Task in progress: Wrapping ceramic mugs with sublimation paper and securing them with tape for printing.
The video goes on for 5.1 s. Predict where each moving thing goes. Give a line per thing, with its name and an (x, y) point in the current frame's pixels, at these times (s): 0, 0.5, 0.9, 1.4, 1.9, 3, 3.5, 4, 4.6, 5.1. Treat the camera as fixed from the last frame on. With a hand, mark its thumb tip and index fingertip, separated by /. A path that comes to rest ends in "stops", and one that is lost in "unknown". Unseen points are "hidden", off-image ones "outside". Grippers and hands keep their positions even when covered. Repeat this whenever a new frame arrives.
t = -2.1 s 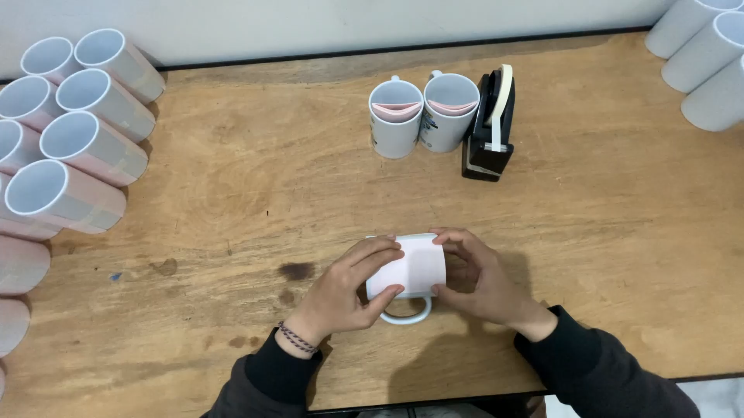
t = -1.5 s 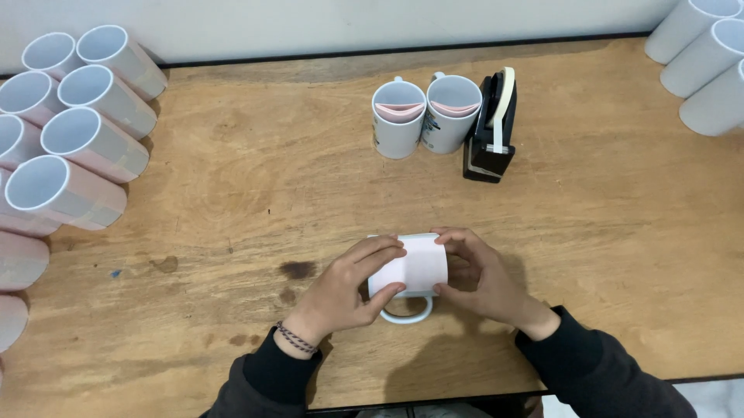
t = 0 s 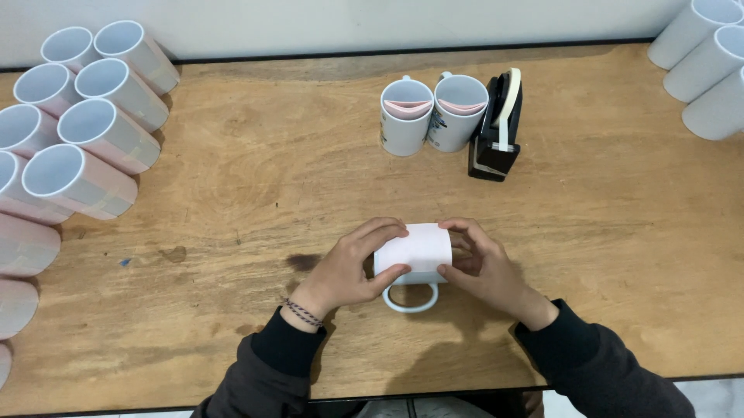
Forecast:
small piece of tape: hidden hidden hidden hidden hidden hidden hidden (499, 163) (490, 198) (418, 280)
right hand: (436, 273)/(439, 230) (437, 271)/(439, 229) (437, 273)/(440, 229) (437, 275)/(440, 230) (437, 273)/(440, 227) (513, 135)/(515, 141) (511, 137)/(514, 145) (502, 159)/(502, 167) (498, 193)/(497, 203) (423, 274)/(421, 278)

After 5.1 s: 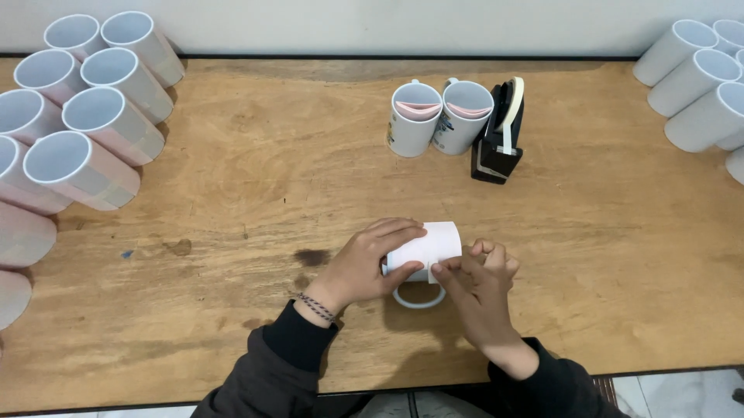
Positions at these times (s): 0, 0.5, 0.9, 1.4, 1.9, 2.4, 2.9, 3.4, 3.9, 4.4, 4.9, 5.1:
small piece of tape: (432, 273) (430, 270) (429, 271) (433, 266) (440, 263) (436, 258) (434, 258) (433, 259) (432, 268) stops
small piece of tape: hidden hidden hidden hidden hidden hidden hidden (507, 158) (442, 222) (429, 223) (428, 230) (430, 230)
right hand: (438, 266)/(434, 271) (431, 265)/(445, 279) (428, 266)/(478, 238) (457, 252)/(455, 216) (462, 259)/(458, 212) (518, 138)/(514, 150) (513, 143)/(518, 152) (505, 158)/(507, 166) (440, 219)/(436, 229) (429, 227)/(434, 218) (431, 231)/(426, 226) (433, 229)/(425, 224)

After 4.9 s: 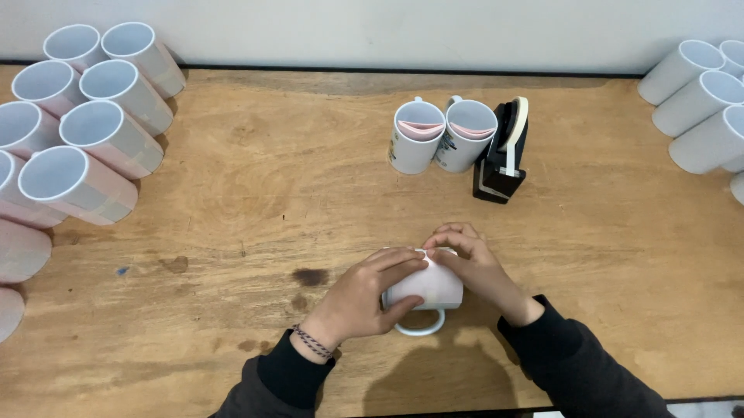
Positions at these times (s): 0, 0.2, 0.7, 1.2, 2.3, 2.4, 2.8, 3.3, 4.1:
white ceramic mug: (422, 280) (423, 280) (420, 282) (419, 278) (491, 285) (488, 268) (447, 256) (193, 241) (44, 282)
pale pink sublimation paper: (424, 279) (425, 278) (421, 279) (408, 298) (492, 319) (488, 302) (445, 293) (176, 265) (37, 304)
small piece of tape: (430, 298) (431, 298) (427, 302) hidden (456, 329) (447, 312) (414, 303) hidden hidden
small piece of tape: (428, 253) (430, 253) (426, 255) (435, 291) hidden hidden hidden hidden hidden
left hand: (421, 301)/(426, 266) (421, 301)/(426, 264) (411, 271)/(373, 241) (385, 257)/(388, 296) (430, 303)/(409, 205) (426, 287)/(406, 189) (400, 298)/(377, 195) (219, 302)/(136, 259) (83, 321)/(4, 297)
right hand: (431, 255)/(426, 248) (433, 253)/(425, 247) (439, 322)/(452, 232) (427, 343)/(491, 286) (522, 326)/(458, 231) (515, 324)/(458, 228) (467, 306)/(436, 213) (191, 280)/(217, 208) (47, 309)/(64, 245)

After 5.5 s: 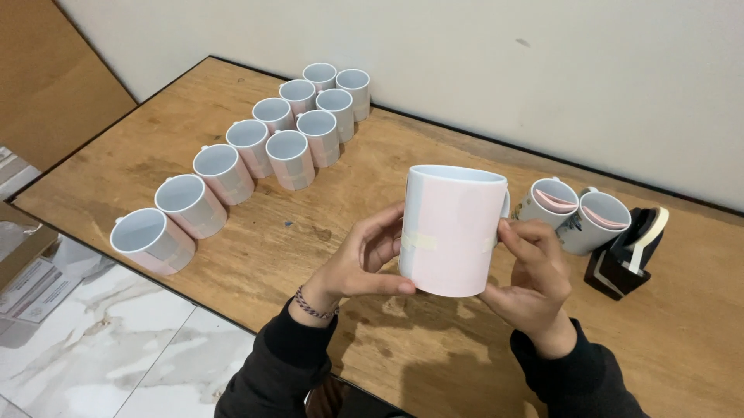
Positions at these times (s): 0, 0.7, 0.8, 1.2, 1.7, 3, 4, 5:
white ceramic mug: (452, 231) (448, 225) (449, 228) (453, 235) (460, 242) (458, 274) (369, 248) (270, 251)
left hand: (417, 294)/(433, 199) (414, 226)/(450, 244) (414, 224)/(449, 243) (420, 241)/(449, 257) (427, 289)/(445, 252) (428, 357)/(437, 238) (358, 289)/(343, 223) (269, 278)/(245, 239)
right hand: (462, 267)/(508, 221) (462, 267)/(499, 212) (464, 268)/(498, 213) (468, 284)/(501, 235) (473, 305)/(502, 273) (504, 357)/(498, 334) (424, 315)/(417, 239) (310, 269)/(301, 219)

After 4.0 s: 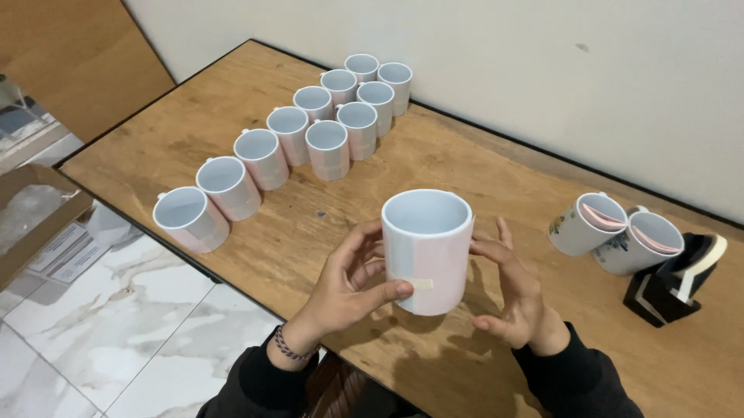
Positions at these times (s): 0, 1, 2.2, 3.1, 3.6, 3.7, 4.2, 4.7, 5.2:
white ceramic mug: (427, 251) (327, 242) (303, 179) (303, 174) (328, 185) stops
pale pink sublimation paper: hidden (316, 263) (297, 194) (296, 189) (323, 198) stops
white ceramic mug: hidden hidden hidden hidden hidden hidden (524, 121) (510, 186) (569, 208)
left hand: (408, 290)/(394, 221) (316, 270)/(292, 227) (301, 198)/(283, 168) (307, 200)/(284, 173) (315, 224)/(288, 204) (337, 230)/(313, 214) (474, 223)/(466, 218) (503, 179)/(472, 186) (533, 216)/(529, 220)
right hand: (473, 325)/(470, 245) (354, 264)/(344, 212) (299, 192)/(322, 166) (301, 189)/(327, 163) (327, 228)/(345, 191) (337, 228)/(351, 196) (481, 232)/(491, 214) (495, 217)/(519, 201) (534, 234)/(584, 214)

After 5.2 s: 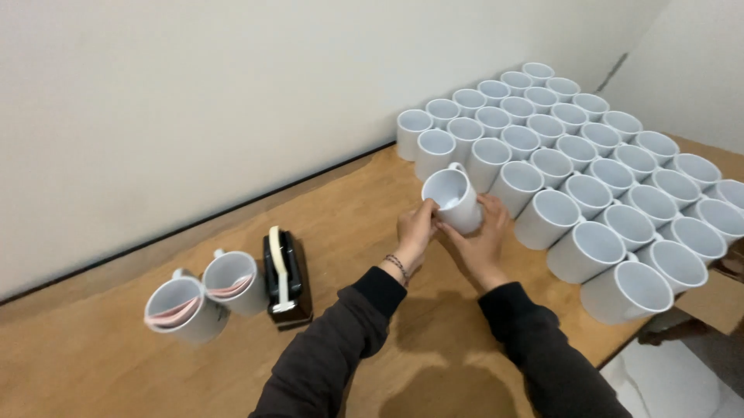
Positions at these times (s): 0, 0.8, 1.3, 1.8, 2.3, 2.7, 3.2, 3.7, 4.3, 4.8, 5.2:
white ceramic mug: (453, 199) (506, 301) (512, 312) (511, 298) (527, 302) (551, 323) (527, 309) (552, 314) (549, 307) (553, 306) (571, 300)
pale pink sublimation paper: hidden hidden hidden (518, 190) (592, 211) (521, 319) (503, 311) (511, 334) (509, 333) (511, 336) (515, 332)
left hand: (437, 208)/(437, 213) (445, 270)/(480, 282) (448, 283)/(480, 285) (445, 284)/(479, 281) (460, 291)/(495, 294) (499, 325)/(504, 326) (480, 311)/(492, 298) (491, 324)/(503, 313) (486, 318)/(501, 320) (478, 301)/(502, 314) (513, 349)/(499, 302)
right hand: (439, 226)/(476, 198) (465, 333)/(475, 297) (527, 189)/(520, 205) (531, 184)/(527, 203) (617, 186)/(621, 201) (482, 300)/(480, 295) (522, 344)/(528, 312) (535, 350)/(527, 323) (531, 352)/(538, 325) stops

